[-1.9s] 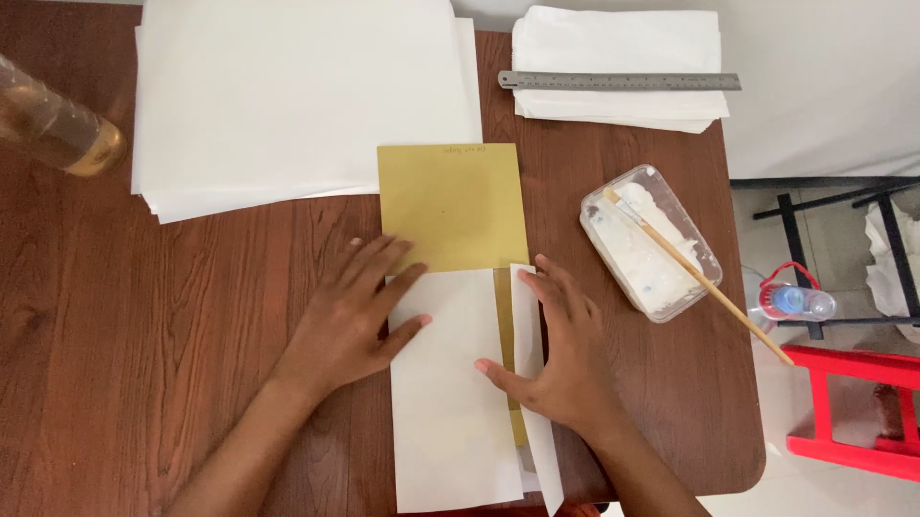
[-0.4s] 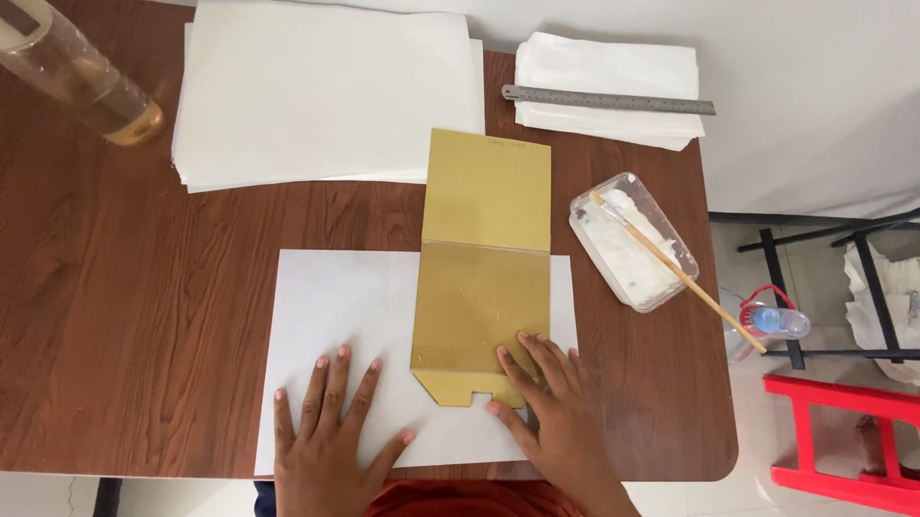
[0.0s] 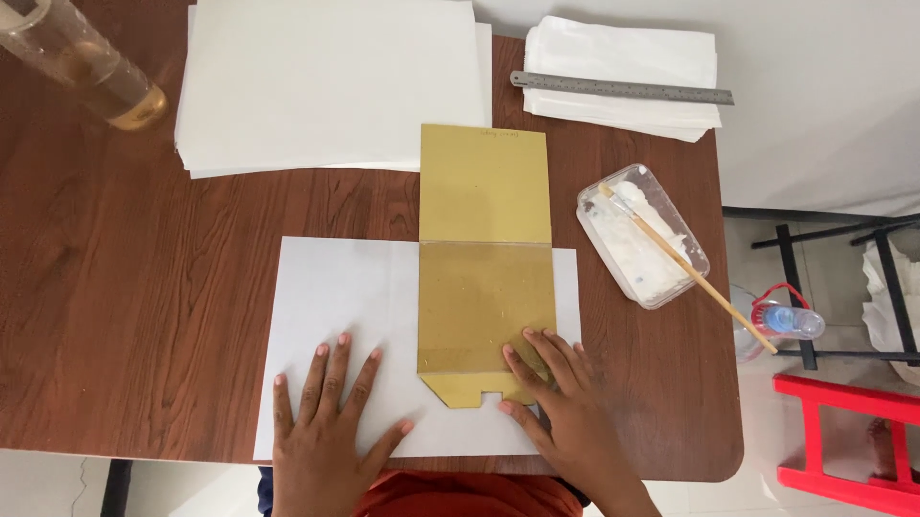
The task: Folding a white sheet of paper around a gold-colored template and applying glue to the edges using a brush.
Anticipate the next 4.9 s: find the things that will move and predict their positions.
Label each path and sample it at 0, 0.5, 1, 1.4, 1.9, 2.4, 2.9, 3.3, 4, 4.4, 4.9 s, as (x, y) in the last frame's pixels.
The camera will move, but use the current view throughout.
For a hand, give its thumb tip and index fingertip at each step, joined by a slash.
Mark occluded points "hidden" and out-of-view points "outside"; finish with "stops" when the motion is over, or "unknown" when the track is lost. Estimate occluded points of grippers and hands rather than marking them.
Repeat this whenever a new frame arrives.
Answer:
white sheet of paper: (398, 348) (404, 349) (401, 344) (402, 349) (405, 344) (399, 352) (401, 346) (401, 346) (493, 341) (481, 346) (399, 340)
gold-colored template: (486, 261) (490, 263) (491, 259) (492, 263) (493, 262) (490, 265) (492, 261) (490, 258) (493, 238) stops
left hand: (409, 419)/(376, 345) (409, 418)/(380, 346) (411, 418)/(378, 346) (413, 418)/(379, 347) (411, 417)/(379, 347) (405, 420)/(368, 354) (380, 425)/(349, 379) (344, 435)/(303, 413) (517, 453)/(518, 430) (470, 439)/(477, 442) (376, 463)/(411, 455)
right hand: (505, 402)/(504, 348) (505, 404)/(507, 349) (507, 407)/(507, 354) (507, 408)/(507, 355) (506, 407)/(507, 354) (503, 410)/(506, 359) (505, 407)/(508, 353) (511, 406)/(513, 346) (565, 375)/(563, 324) (571, 375)/(565, 324) (552, 404)/(538, 384)

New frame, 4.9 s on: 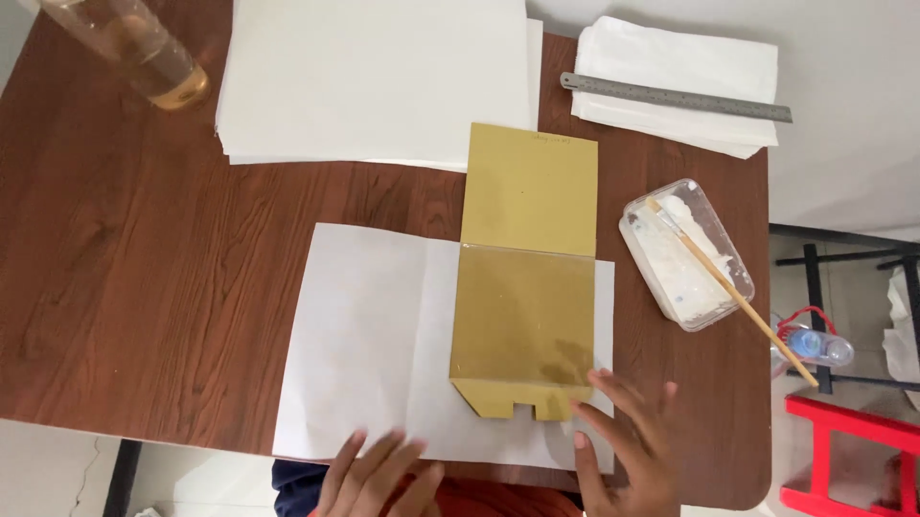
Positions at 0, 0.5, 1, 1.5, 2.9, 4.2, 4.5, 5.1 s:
white sheet of paper: (431, 350) (437, 345) (431, 342) (433, 344) (433, 344) (430, 350) (427, 353) (500, 366)
gold-colored template: (528, 267) (525, 270) (523, 267) (526, 267) (521, 270) (521, 269) (521, 266) (525, 236)
left hand: (403, 476)/(439, 471) (450, 421)/(425, 350) (451, 419)/(441, 355) (453, 420)/(450, 360) (453, 418)/(449, 359) (420, 413)/(407, 379) (358, 448)/(272, 413) (499, 469)/(513, 454)
right hand: (584, 429)/(572, 408) (526, 417)/(529, 377) (523, 420)/(524, 376) (532, 419)/(523, 378) (533, 420)/(519, 385) (526, 428)/(521, 387) (524, 431)/(521, 388) (576, 422)/(571, 368)

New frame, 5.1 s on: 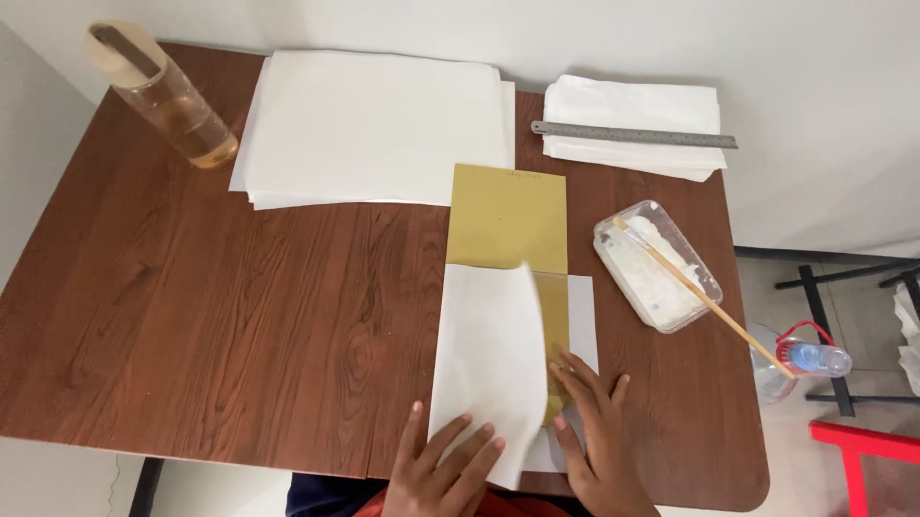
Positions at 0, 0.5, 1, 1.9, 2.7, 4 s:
left hand: (489, 460)/(500, 443) (519, 447)/(517, 429) (507, 408)/(519, 347) (502, 327)/(528, 306) (521, 363)/(525, 308) (521, 343)/(547, 295)
right hand: (557, 412)/(550, 364) (561, 403)/(552, 363) (573, 395)/(574, 358) (533, 384)/(528, 366) (494, 456)/(487, 410) (572, 368)/(565, 338)

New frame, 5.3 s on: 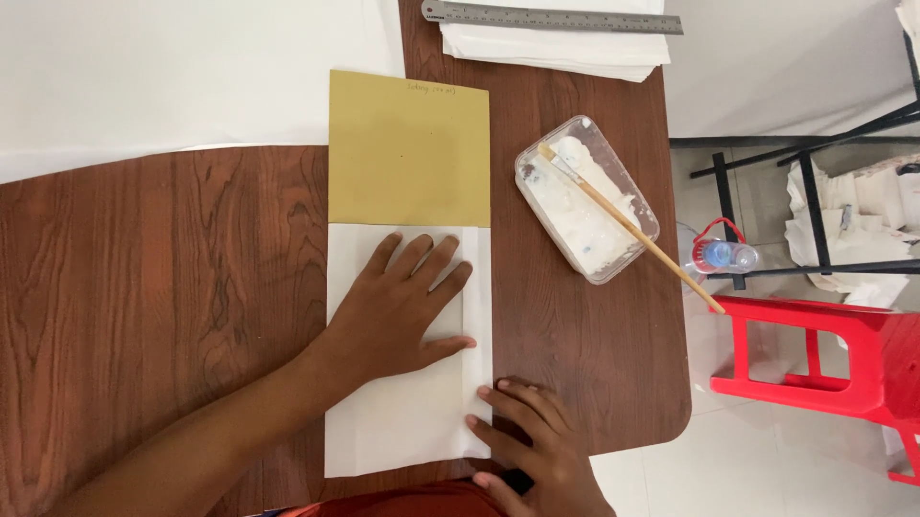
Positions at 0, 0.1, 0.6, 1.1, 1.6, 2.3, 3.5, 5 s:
left hand: (473, 339)/(460, 268) (475, 340)/(461, 268) (461, 345)/(472, 273) (460, 357)/(467, 269) (471, 335)/(465, 271) (476, 338)/(464, 272) (485, 337)/(467, 274) (417, 281)/(464, 268)
right hand: (471, 471)/(467, 423) (512, 432)/(492, 393) (482, 335)/(472, 280) (486, 334)/(473, 277) (472, 363)/(479, 282) outside/(431, 414) (475, 468)/(472, 473) outside/(445, 457)

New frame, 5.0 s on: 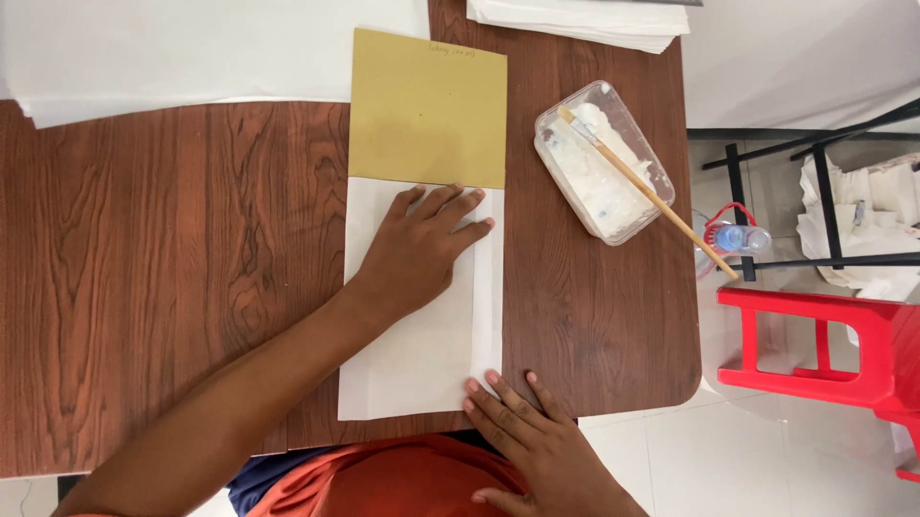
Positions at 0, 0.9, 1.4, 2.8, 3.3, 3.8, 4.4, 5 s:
left hand: (437, 237)/(483, 224) (426, 229)/(473, 223) (432, 221)/(473, 224) (451, 229)/(469, 222) (449, 225)/(468, 220) (451, 233)/(471, 223) (455, 231)/(472, 221) (446, 228)/(480, 202)
right hand: (464, 494)/(462, 402) (464, 346)/(465, 269) (472, 494)/(451, 407) (484, 286)/(485, 227) (453, 502)/(460, 386) (495, 388)/(491, 353) (482, 377)/(499, 292) (492, 362)/(494, 290)

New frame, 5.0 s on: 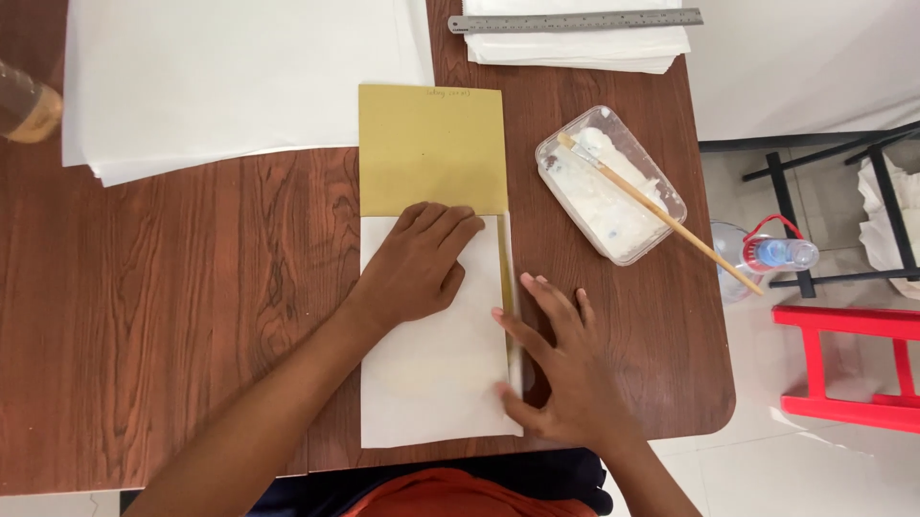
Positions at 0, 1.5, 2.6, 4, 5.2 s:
wooden-handled glue brush: (660, 214) (660, 214) (745, 242) (743, 270) (692, 290)
left hand: (447, 255)/(477, 229) (462, 303)/(458, 270) (476, 308)/(461, 252) (475, 306)/(461, 249) (482, 338)/(467, 225)
right hand: (495, 386)/(492, 313) (341, 229)/(326, 219) (830, 281)/(783, 269) (812, 302)/(773, 292) (784, 309)/(741, 303)

